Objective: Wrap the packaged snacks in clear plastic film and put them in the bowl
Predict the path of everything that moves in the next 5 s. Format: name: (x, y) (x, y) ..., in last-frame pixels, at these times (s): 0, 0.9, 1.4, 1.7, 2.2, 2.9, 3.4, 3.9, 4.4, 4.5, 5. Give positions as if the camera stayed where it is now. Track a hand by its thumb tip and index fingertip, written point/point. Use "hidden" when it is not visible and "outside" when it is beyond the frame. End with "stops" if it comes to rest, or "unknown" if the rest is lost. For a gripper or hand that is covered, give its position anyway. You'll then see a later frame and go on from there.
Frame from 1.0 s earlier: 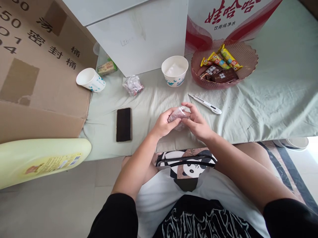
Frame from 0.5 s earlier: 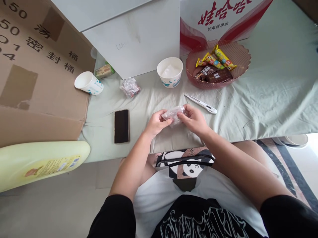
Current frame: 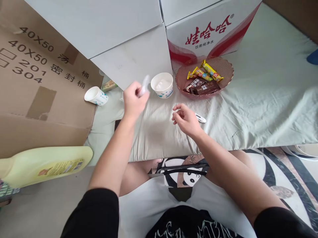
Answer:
clear plastic film: (144, 85) (162, 82) stops
clear plastic film: (129, 99) (129, 99) (136, 103) (154, 105) (150, 105) (165, 125) (158, 113) (161, 114) (162, 117) (164, 119) (166, 119)
brown snack packets: (130, 101) (130, 101) (137, 105) (154, 106) (150, 107) (164, 125) (157, 115) (160, 116) (161, 118) (164, 120) (166, 121)
white utility knife: (198, 117) (198, 117) (198, 117) (198, 117) (188, 113) (173, 118) (175, 110) (167, 120) (178, 110) (180, 111) (182, 116)
left hand: (145, 94)/(137, 97) (148, 75)/(146, 72) (141, 100)/(137, 99) (152, 106)/(147, 100) (148, 109)/(142, 101) (157, 126)/(157, 118) (152, 116)/(148, 113) (155, 120)/(150, 116) (154, 121)/(151, 114) (153, 121)/(151, 115) (158, 125)/(159, 118)
right hand: (173, 114)/(173, 112) (179, 111)/(178, 108) (179, 118)/(178, 115) (179, 120)/(177, 118) (190, 118)/(190, 115) (163, 128)/(171, 123) (174, 117)/(173, 113) (169, 123)/(166, 119) (185, 114)/(182, 109) (184, 114)/(181, 108) (173, 125)/(164, 115)

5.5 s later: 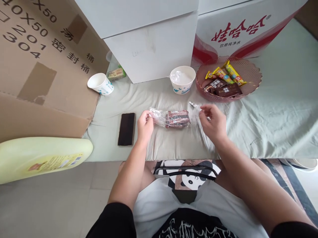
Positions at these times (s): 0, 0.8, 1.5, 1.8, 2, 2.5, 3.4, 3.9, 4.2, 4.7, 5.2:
clear plastic film: (164, 118) (181, 116) (175, 123) (167, 113) (164, 119) (159, 119) (159, 132) (169, 133) (170, 142) (178, 120) (179, 121)
brown snack packets: (177, 119) (176, 117) (190, 119) (190, 116) (190, 120) (195, 128) (190, 114) (238, 81) stops
left hand: (152, 118)/(154, 116) (167, 112)/(164, 119) (162, 110)/(156, 123) (138, 104)/(139, 119) (130, 106)/(135, 123) (123, 108)/(127, 123) (127, 106)/(128, 114) (144, 112)/(145, 123) (157, 119)/(151, 128) (156, 111)/(151, 105) (153, 112)/(148, 105)
right hand: (201, 113)/(199, 109) (184, 130)/(180, 125) (193, 113)/(186, 112) (186, 121)/(188, 114) (185, 122)/(187, 114) (196, 132)/(195, 113) (185, 123)/(181, 107) (183, 130)/(180, 103) (178, 133)/(181, 137) (203, 104)/(205, 112) (210, 106)/(208, 105)

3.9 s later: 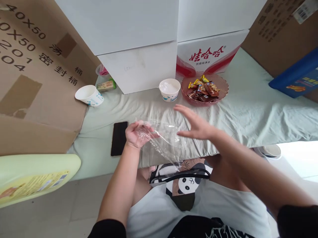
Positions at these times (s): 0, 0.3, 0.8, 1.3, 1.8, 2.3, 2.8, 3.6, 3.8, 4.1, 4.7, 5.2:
clear plastic film: (163, 138) (164, 144) (169, 123) (172, 124) (171, 127) (177, 136) (166, 135) (170, 127) (170, 130) (169, 132) (171, 124) (169, 128)
left hand: (138, 120)/(140, 130) (151, 125)/(146, 134) (149, 119)/(144, 114) (146, 120)/(142, 114) (146, 122)/(144, 124) (147, 119)/(140, 128) (143, 111)/(158, 115) (162, 129)/(162, 123) (161, 126)/(159, 128) (157, 119)/(154, 125) (161, 124)/(161, 121) (161, 127)/(159, 122)
right hand: (175, 132)/(170, 109) (171, 135)/(174, 139) (189, 109)/(191, 116) (195, 110)/(193, 110) (194, 115)/(194, 116) (213, 103)/(202, 104) (170, 131)/(173, 132) (179, 123)/(178, 122) (179, 124)/(180, 126) (179, 122)/(177, 119) (179, 120)/(179, 119) (176, 128)/(178, 121)

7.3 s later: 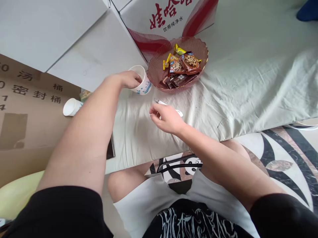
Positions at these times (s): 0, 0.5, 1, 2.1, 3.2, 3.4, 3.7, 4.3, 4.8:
green-edged cracker packets: (85, 95) (85, 95) (85, 95) (85, 95) (85, 95) (85, 95) (85, 95) (90, 103) (134, 115)
clear plastic film: (85, 95) (85, 95) (85, 95) (85, 95) (85, 95) (85, 95) (85, 95) (90, 103) (134, 115)
right hand: (153, 116)/(151, 116) (151, 114)/(148, 115) (154, 115)/(151, 117) (165, 101)/(163, 99) (165, 116)/(168, 107) (148, 121)/(149, 111) (96, 114)/(94, 111) (94, 110)/(92, 103) (137, 124)/(138, 114)

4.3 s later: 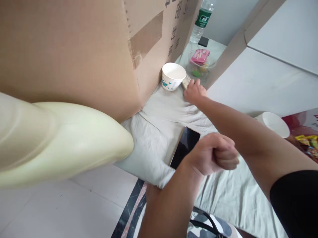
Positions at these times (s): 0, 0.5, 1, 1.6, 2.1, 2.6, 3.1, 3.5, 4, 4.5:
white utility knife: (272, 172) (272, 172) (272, 172) (274, 171) (273, 164) (280, 177) (267, 176) (279, 166) (297, 175) (297, 175)
green-edged cracker packets: (187, 83) (241, 146) (266, 165) (244, 157) (249, 158) (265, 157) (244, 141) (253, 158) (252, 170) (255, 172)
clear plastic film: (187, 83) (242, 147) (273, 171) (257, 162) (268, 163) (289, 166) (268, 148) (280, 168) (283, 179) (292, 183)
left hand: (237, 152)/(211, 148) (255, 163)/(223, 153) (265, 161)/(248, 147) (258, 156)/(237, 138) (253, 160)/(242, 137) (259, 166)/(259, 151) (256, 147)/(229, 129) (256, 163)/(240, 149) (254, 161)/(249, 159) (254, 156)/(242, 147)
right hand: (186, 92)/(190, 85) (241, 158)/(244, 148) (280, 174)/(269, 166) (284, 178)/(278, 170) (290, 175)/(272, 167) (288, 183)/(283, 175) (273, 181)/(263, 172) (285, 174)/(277, 167) (267, 176)/(264, 160) (279, 180)/(270, 176)

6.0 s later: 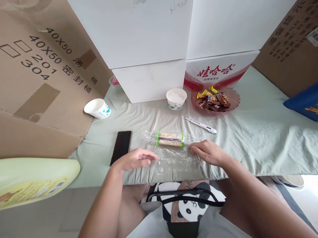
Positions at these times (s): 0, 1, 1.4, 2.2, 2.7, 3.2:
green-edged cracker packets: (170, 139) (170, 138) (173, 136) (193, 126) (208, 96) (209, 103)
clear plastic film: (170, 151) (176, 147) (176, 147) (176, 147) (176, 147) (170, 148)
left hand: (151, 158)/(156, 158) (163, 131)/(166, 129) (162, 130)/(165, 125) (163, 131)/(166, 126) (166, 132)/(169, 128) (161, 138)/(164, 135)

